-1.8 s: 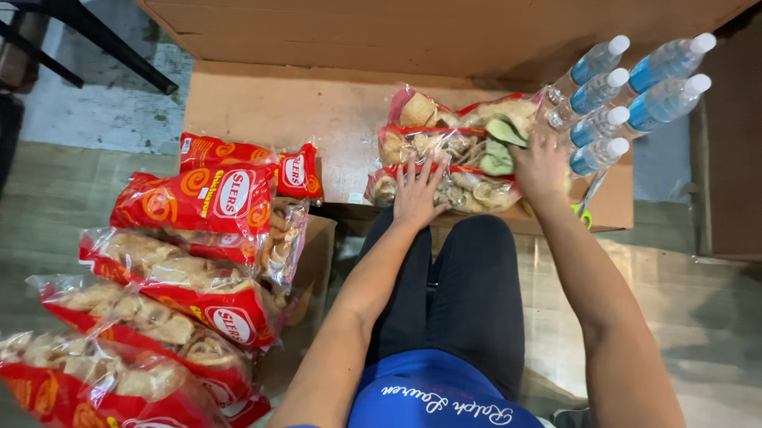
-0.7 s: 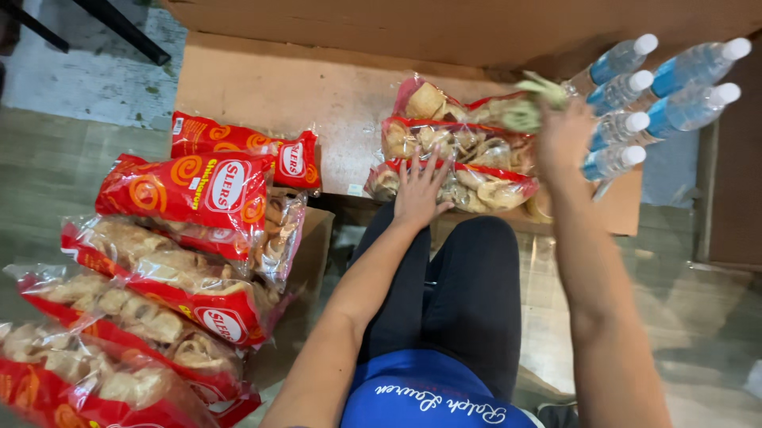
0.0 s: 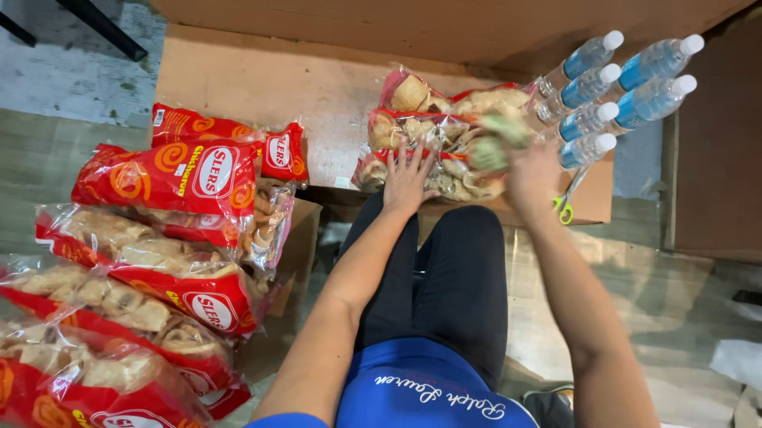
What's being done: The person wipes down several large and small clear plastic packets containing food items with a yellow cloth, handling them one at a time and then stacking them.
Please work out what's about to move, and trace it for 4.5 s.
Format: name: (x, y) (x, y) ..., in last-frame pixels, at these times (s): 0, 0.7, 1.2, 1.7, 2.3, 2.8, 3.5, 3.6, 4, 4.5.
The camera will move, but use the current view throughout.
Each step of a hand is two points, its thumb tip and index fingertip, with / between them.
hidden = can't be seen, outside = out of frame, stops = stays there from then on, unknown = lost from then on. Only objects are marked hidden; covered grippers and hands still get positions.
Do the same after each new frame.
yellow-green cloth: (498, 143) (507, 184) (525, 223) (518, 220) (526, 210) (517, 169) stops
bundle of clear snack packets: (446, 140) (446, 140) (446, 140) (458, 139) (453, 153) (420, 155) (416, 162) stops
left hand: (444, 200)/(442, 148) (444, 202)/(443, 152) (372, 183)/(362, 157) (379, 154)/(378, 152) (354, 178)/(362, 180) (322, 187)/(323, 181) (322, 196)/(319, 190) stops
right hand: (515, 157)/(510, 164) (529, 209)/(513, 191) (519, 231)/(536, 208) (516, 226)/(529, 205) (518, 213)/(525, 204) (520, 164)/(546, 138) (417, 145)/(429, 140) (420, 141)/(428, 139) (410, 161)/(416, 160) (412, 155)/(411, 150)

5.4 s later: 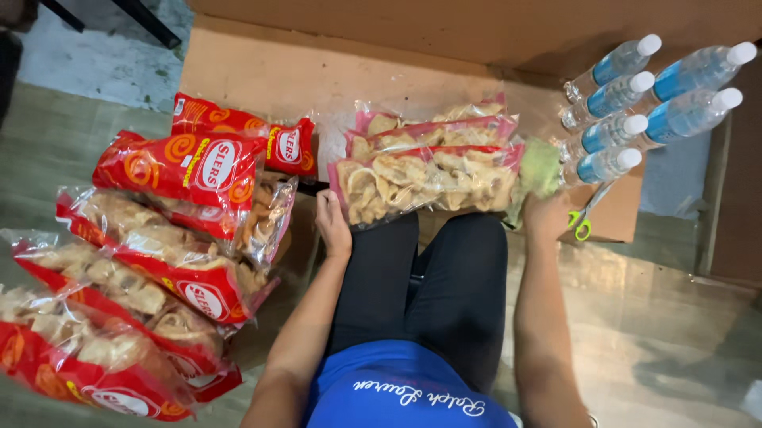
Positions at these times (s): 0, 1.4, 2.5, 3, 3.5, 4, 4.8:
yellow-green cloth: (537, 174) (437, 197) (461, 259) (456, 281) (477, 245) (479, 169) (448, 228)
left hand: (331, 196)/(338, 200) (424, 202)/(445, 197) (428, 262)/(438, 250) (413, 278)/(432, 290) (439, 279)/(458, 288) (341, 205)/(342, 202) (334, 211)/(336, 217)
right hand: (530, 197)/(558, 194) (430, 236)/(448, 225) (495, 260)/(497, 236) (552, 258)/(497, 224) (520, 252)/(481, 227) (465, 204)/(491, 176) (468, 243)/(482, 207)

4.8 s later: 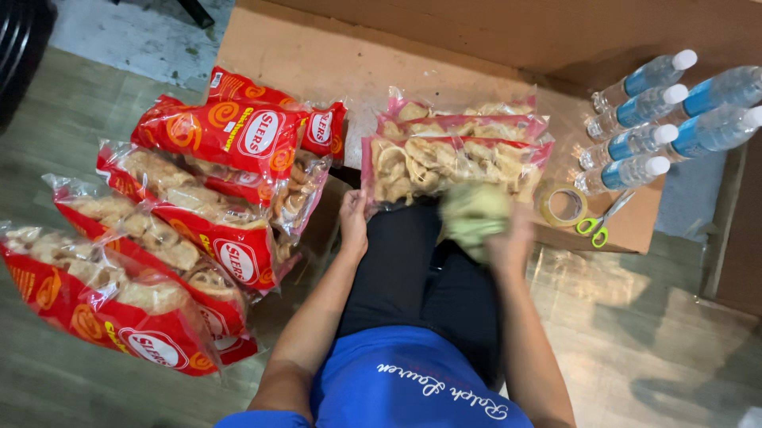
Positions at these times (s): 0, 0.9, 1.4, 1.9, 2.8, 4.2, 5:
yellow-green cloth: (475, 218) (570, 136) (467, 107) (534, 170) (544, 178) stops
bundle of clear snack packets: (455, 155) (472, 112) (463, 118) stops
left hand: (364, 191)/(365, 198) (399, 138)/(408, 134) (385, 164)/(392, 157) (379, 156)/(384, 148) (375, 163)/(371, 157) (460, 161)/(480, 105) (468, 145)/(480, 100)
right hand: (493, 235)/(510, 201) (545, 178)/(571, 155) (466, 130)/(450, 122) (547, 162)/(561, 164) (467, 132)/(471, 127) (476, 141)/(482, 126) (469, 145)/(473, 132)

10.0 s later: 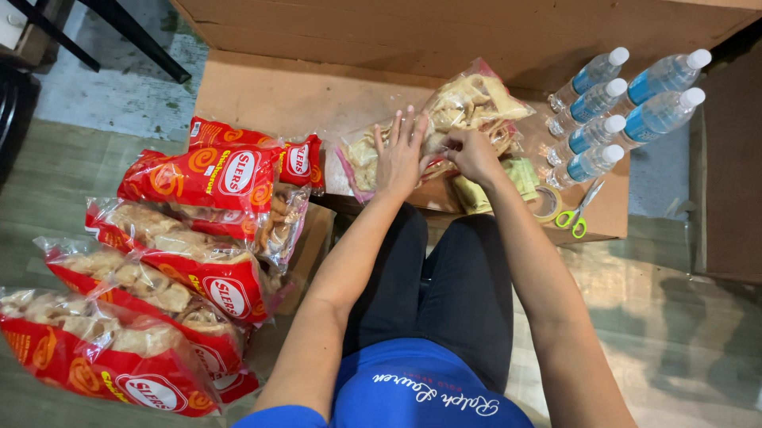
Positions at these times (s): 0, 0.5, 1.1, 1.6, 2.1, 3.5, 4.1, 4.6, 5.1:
yellow-green cloth: (517, 181) (517, 181) (517, 181) (517, 181) (517, 181) (500, 182) (500, 181) (523, 163) (449, 114)
left hand: (433, 162)/(431, 116) (437, 152)/(438, 124) (430, 155)/(437, 131) (430, 158)/(437, 123) (440, 146)/(433, 129) (451, 199)/(459, 179) (430, 203)/(435, 189) (362, 188)/(343, 177) (365, 192)/(348, 175)
right hand: (438, 160)/(435, 152) (443, 159)/(448, 147) (445, 153)/(442, 126) (439, 140)/(429, 118) (437, 137)/(440, 116) (513, 193)/(527, 183) (493, 177)/(506, 190) (524, 165)/(555, 166) (464, 164)/(463, 128)

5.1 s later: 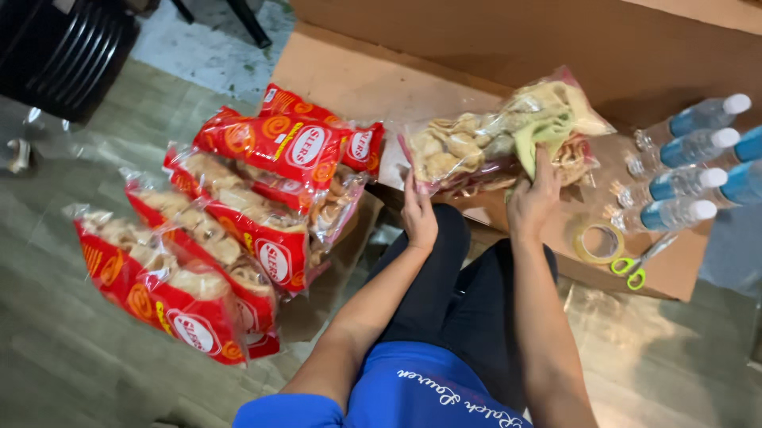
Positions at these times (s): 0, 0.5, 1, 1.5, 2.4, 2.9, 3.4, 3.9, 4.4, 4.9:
yellow-green cloth: (542, 134) (432, 191) (613, 210) (542, 135) (595, 168) (527, 187) (587, 196) (519, 196) (556, 219) (446, 158)
bundle of clear snack packets: (500, 140) (508, 145) (509, 145) (511, 143) (515, 144) (515, 144) (512, 140) (514, 143) (526, 145) (516, 143)
left hand: (423, 193)/(410, 172) (419, 190)/(410, 169) (502, 188)/(493, 144) (520, 154)/(521, 126) (526, 175)/(522, 106) (528, 173)/(524, 105) (525, 172)/(519, 106) (529, 171)/(523, 103) (482, 155)/(468, 107) (421, 164)/(413, 159)
right hand: (533, 186)/(541, 150) (456, 224)/(439, 200) (580, 223)/(628, 207) (539, 153)/(519, 122) (562, 200)/(593, 173) (490, 228)/(524, 185) (540, 196)/(557, 191) (490, 219)/(500, 201) (536, 226)/(560, 209) (428, 183)/(409, 168)

